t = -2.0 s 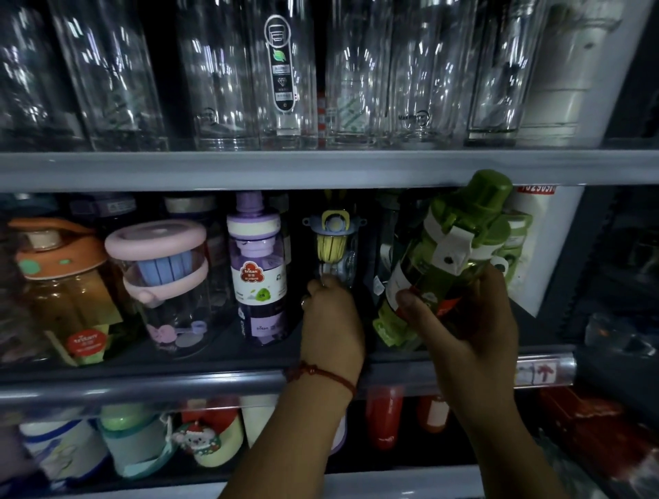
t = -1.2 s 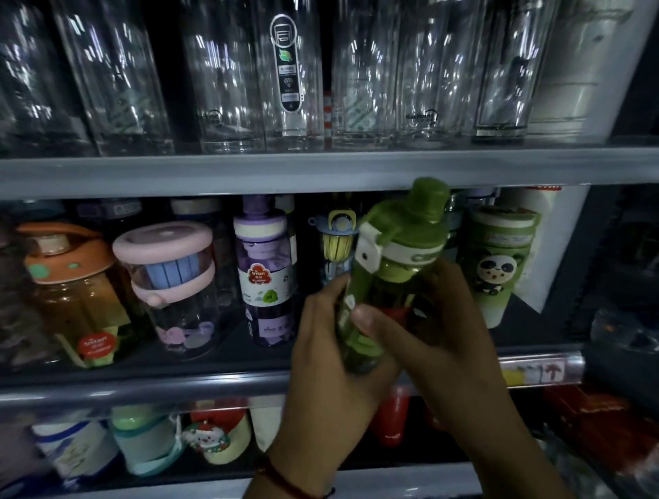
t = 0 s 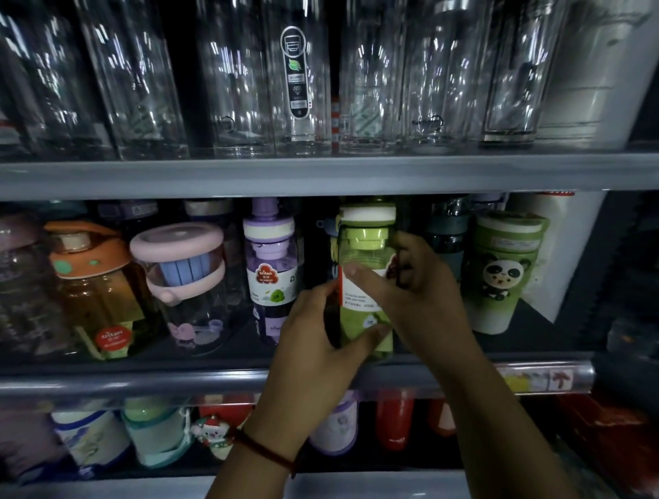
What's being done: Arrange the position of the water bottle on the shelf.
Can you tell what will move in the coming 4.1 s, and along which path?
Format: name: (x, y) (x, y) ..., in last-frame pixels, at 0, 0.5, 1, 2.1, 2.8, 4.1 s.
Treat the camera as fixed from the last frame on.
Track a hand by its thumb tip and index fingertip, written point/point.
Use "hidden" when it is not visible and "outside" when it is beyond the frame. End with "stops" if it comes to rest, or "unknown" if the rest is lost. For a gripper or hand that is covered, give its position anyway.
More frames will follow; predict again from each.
lime green water bottle: (367, 280) (355, 270) stops
dark teal water bottle: (445, 247) (445, 247) (445, 247) (444, 265) (486, 284) outside
clear bottle with pale green lid: (403, 239) (403, 239) (403, 239) (403, 239) (403, 239) (416, 244)
left hand: (385, 329)/(355, 277) (356, 320)/(346, 271) (356, 322)/(340, 269) (377, 358)/(371, 361) (379, 362)/(373, 362) (433, 288)/(391, 271)
right hand: (349, 265)/(368, 252) (349, 311)/(360, 273) (348, 310)/(360, 275) (396, 297)/(449, 289) (411, 324)/(451, 286) (525, 336)/(585, 293)

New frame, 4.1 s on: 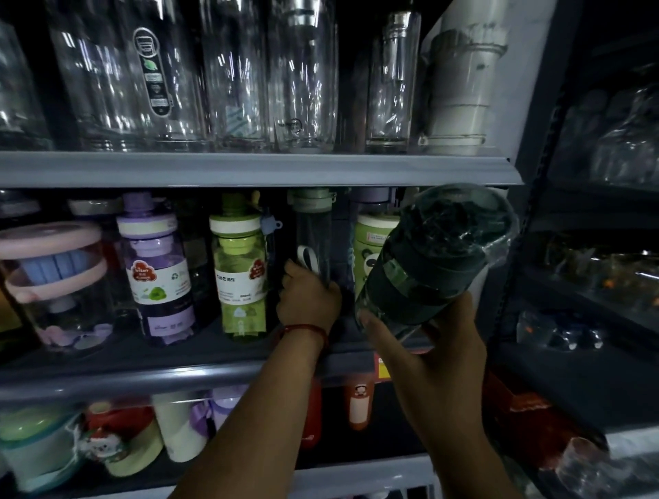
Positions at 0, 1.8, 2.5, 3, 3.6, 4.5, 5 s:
dark teal water bottle: (430, 265) (416, 283) (420, 285) (422, 294) (398, 279) (329, 295) (324, 269)
clear bottle with pale green lid: (312, 242) (320, 238) (314, 239) (315, 240) (326, 223) stops
left hand: (332, 285)/(295, 270) (336, 282)/(299, 267) (324, 288)/(298, 271) (328, 285)/(297, 273) (334, 341)/(349, 303) (348, 353)/(326, 301) (329, 310)/(315, 265)
right hand: (366, 317)/(415, 275) (345, 330)/(396, 288) (352, 335)/(404, 288) (359, 345)/(412, 298) (360, 331)/(390, 285) (362, 329)/(363, 298) (339, 294)/(348, 264)

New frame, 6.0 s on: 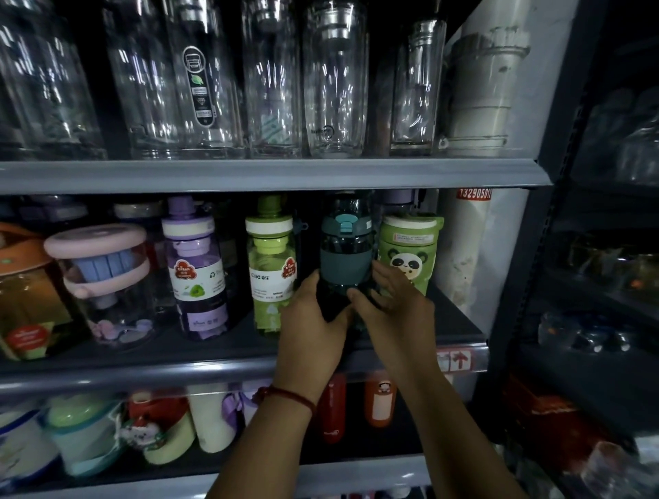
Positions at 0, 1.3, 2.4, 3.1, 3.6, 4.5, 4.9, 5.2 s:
dark teal water bottle: (347, 263) (326, 267) stops
green panda tumbler: (407, 261) (520, 270) (519, 280) (483, 271) (490, 265) (494, 272) (480, 269) (462, 266)
clear purple bottle with teal lettering: (397, 204) (397, 204) (395, 240) (400, 236) (401, 236) (403, 239) (425, 202) (425, 202)
left hand: (354, 303)/(339, 262) (422, 339)/(432, 322) (400, 277)/(379, 268) (412, 273)/(380, 263) (414, 273)/(385, 261) (418, 277)/(385, 267) (439, 308)/(443, 281) (459, 320)/(440, 275)
right hand: (351, 291)/(369, 257) (476, 284)/(509, 270) (481, 300)/(501, 280) (448, 287)/(475, 263) (458, 281)/(483, 259) (461, 289)/(490, 265) (451, 290)/(471, 263) (445, 280)/(455, 258)

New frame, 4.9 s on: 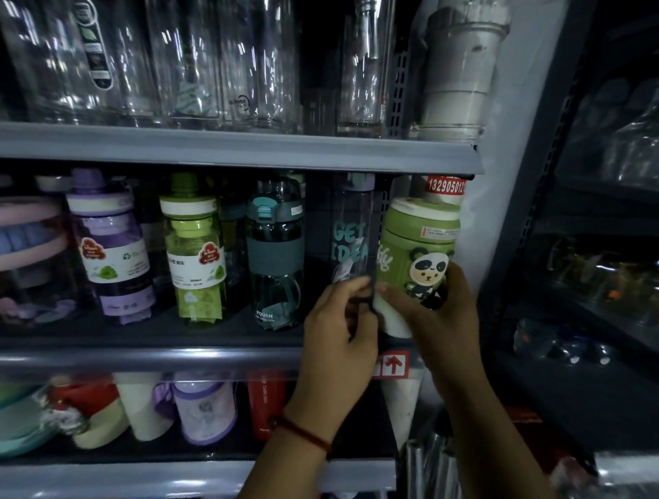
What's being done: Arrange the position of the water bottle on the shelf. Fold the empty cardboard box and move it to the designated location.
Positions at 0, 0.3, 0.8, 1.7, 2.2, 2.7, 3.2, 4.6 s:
green panda tumbler: (416, 268) (392, 263) (376, 260) (361, 266) (354, 266) (355, 263) (350, 267) hidden
left hand: (366, 307)/(374, 278) (384, 322)/(367, 270) (408, 293)/(366, 260) (362, 302)/(351, 257) (357, 305)/(329, 255) (345, 314)/(334, 271) outside outside
right hand: (381, 288)/(412, 260) (372, 276)/(392, 253) (415, 268)/(405, 248) (364, 298)/(388, 250) (361, 297)/(385, 246) (361, 300)/(383, 250) outside unknown

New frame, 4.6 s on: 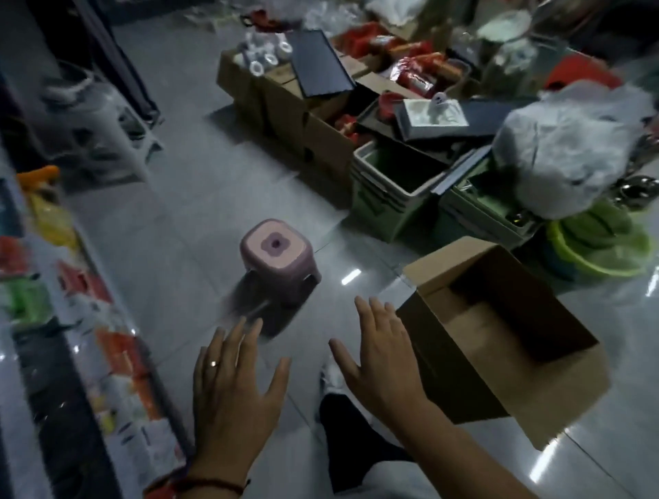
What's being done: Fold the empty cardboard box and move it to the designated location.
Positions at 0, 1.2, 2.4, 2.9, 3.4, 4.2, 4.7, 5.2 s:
empty cardboard box: (494, 334) (494, 334) (482, 325) (501, 376) outside outside outside outside
left hand: (283, 364)/(254, 327) (452, 189)/(469, 177) (509, 262)/(509, 269) (544, 297)/(549, 308) outside outside outside outside
right hand: (331, 335)/(359, 292) (471, 217)/(501, 234) (430, 316)/(432, 326) (443, 404)/(452, 426) outside outside outside outside

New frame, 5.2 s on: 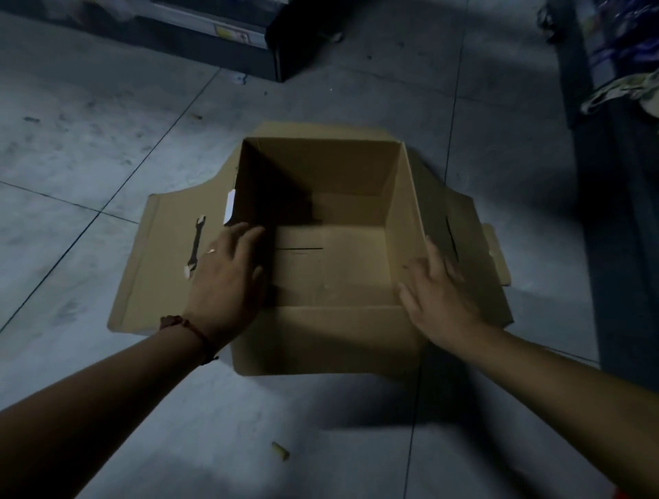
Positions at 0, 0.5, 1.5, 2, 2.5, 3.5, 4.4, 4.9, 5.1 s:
empty cardboard box: (321, 247) (323, 248) (319, 275) (329, 281) (329, 263) (313, 257) (297, 232) (284, 241) (290, 256)
left hand: (265, 273)/(259, 235) (260, 398)/(304, 313) (302, 323)/(293, 299) (241, 182)/(222, 174) (237, 169)/(232, 145) (329, 283)/(309, 293) (318, 240)/(308, 256) (207, 267)/(188, 265) (226, 266)/(203, 250)
right hand: (403, 288)/(408, 271) (426, 352)/(390, 308) (400, 326)/(411, 297) (353, 197)/(364, 178) (373, 160)/(398, 140) (445, 253)/(443, 270) (435, 169)/(431, 168) (351, 260)/(332, 232) (366, 321)/(337, 269)

